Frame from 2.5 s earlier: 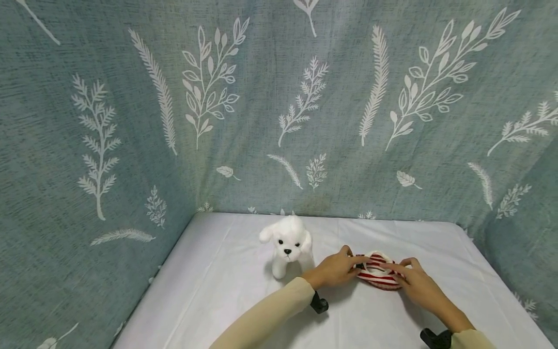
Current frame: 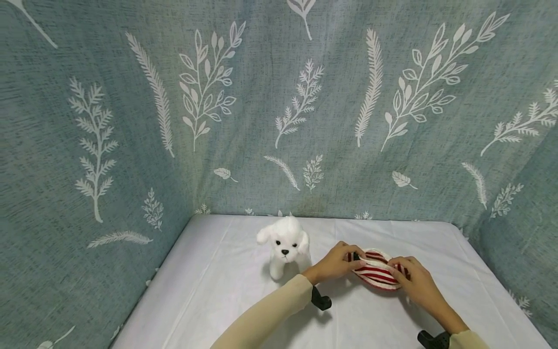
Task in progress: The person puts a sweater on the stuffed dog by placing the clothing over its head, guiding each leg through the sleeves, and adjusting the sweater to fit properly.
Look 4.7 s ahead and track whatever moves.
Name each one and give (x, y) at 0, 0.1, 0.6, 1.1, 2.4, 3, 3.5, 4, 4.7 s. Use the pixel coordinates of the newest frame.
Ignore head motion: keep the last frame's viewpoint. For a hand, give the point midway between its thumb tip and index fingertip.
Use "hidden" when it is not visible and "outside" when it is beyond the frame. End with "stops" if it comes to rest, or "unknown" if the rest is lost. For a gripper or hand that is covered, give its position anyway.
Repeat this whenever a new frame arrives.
red and white striped sweater: (378, 269) (378, 268) (379, 262) (376, 247) (336, 223) (312, 220) (296, 220) (284, 224) (284, 228)
left hand: (358, 260) (358, 259) (360, 252) (356, 237) (316, 216) (293, 215) (276, 214) (266, 220) (267, 223)
right hand: (379, 265) (379, 264) (381, 256) (380, 242) (341, 220) (317, 216) (299, 217) (288, 221) (285, 224)

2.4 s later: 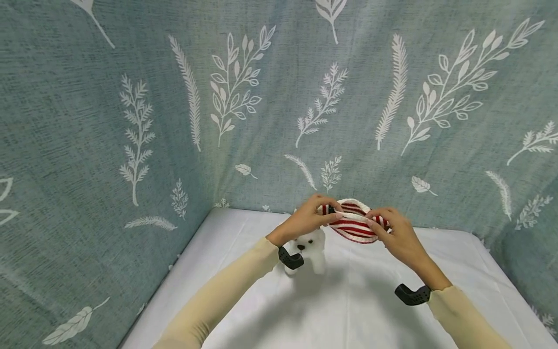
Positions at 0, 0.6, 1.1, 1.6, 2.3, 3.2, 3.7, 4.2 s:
red and white striped sweater: (354, 222) (330, 218) (314, 217) (303, 220) (301, 224) (304, 227) (307, 234) (307, 237)
left hand: (334, 214) (311, 211) (295, 210) (285, 215) (286, 218) (293, 219) (296, 222) (293, 224)
right hand: (358, 219) (335, 215) (317, 214) (306, 218) (303, 221) (300, 219) (303, 220) (307, 225)

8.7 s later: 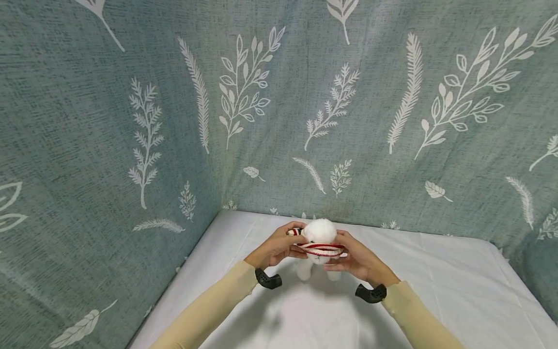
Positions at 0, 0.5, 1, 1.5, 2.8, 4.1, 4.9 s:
red and white striped sweater: (322, 250) (320, 256) (321, 251) (321, 252) (321, 257) (324, 261) (325, 262)

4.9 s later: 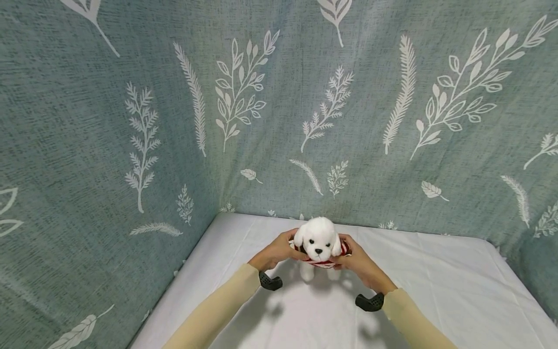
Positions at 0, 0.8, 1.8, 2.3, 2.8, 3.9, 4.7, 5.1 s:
white stuffed dog: (319, 248) (319, 249) (322, 246) (325, 255) (327, 266) (327, 273) stops
red and white striped sweater: (323, 263) (322, 263) (322, 258) (326, 255) (329, 252) (331, 252) (335, 254) (341, 255)
left hand: (302, 243) (303, 242) (307, 240) (310, 244) (313, 248) (311, 252) (319, 246) (332, 265)
right hand: (323, 246) (323, 249) (322, 243) (326, 247) (326, 249) (328, 256) (343, 263) (342, 268)

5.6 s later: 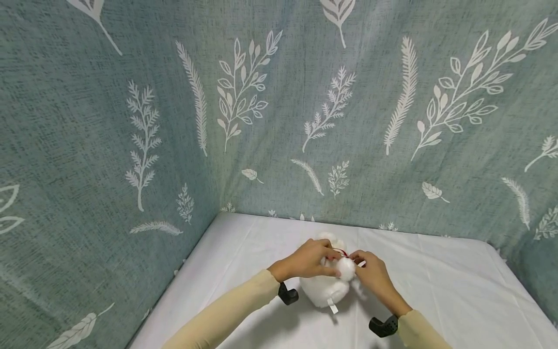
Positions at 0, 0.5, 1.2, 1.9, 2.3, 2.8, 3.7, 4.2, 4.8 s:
red and white striped sweater: (344, 254) (348, 253) (345, 261) (343, 260) (343, 259) (344, 259) (341, 260) (341, 265) (333, 263)
left hand: (334, 267) (333, 265) (330, 258) (330, 257) (331, 256) (330, 256) (333, 267) (329, 263) (321, 259)

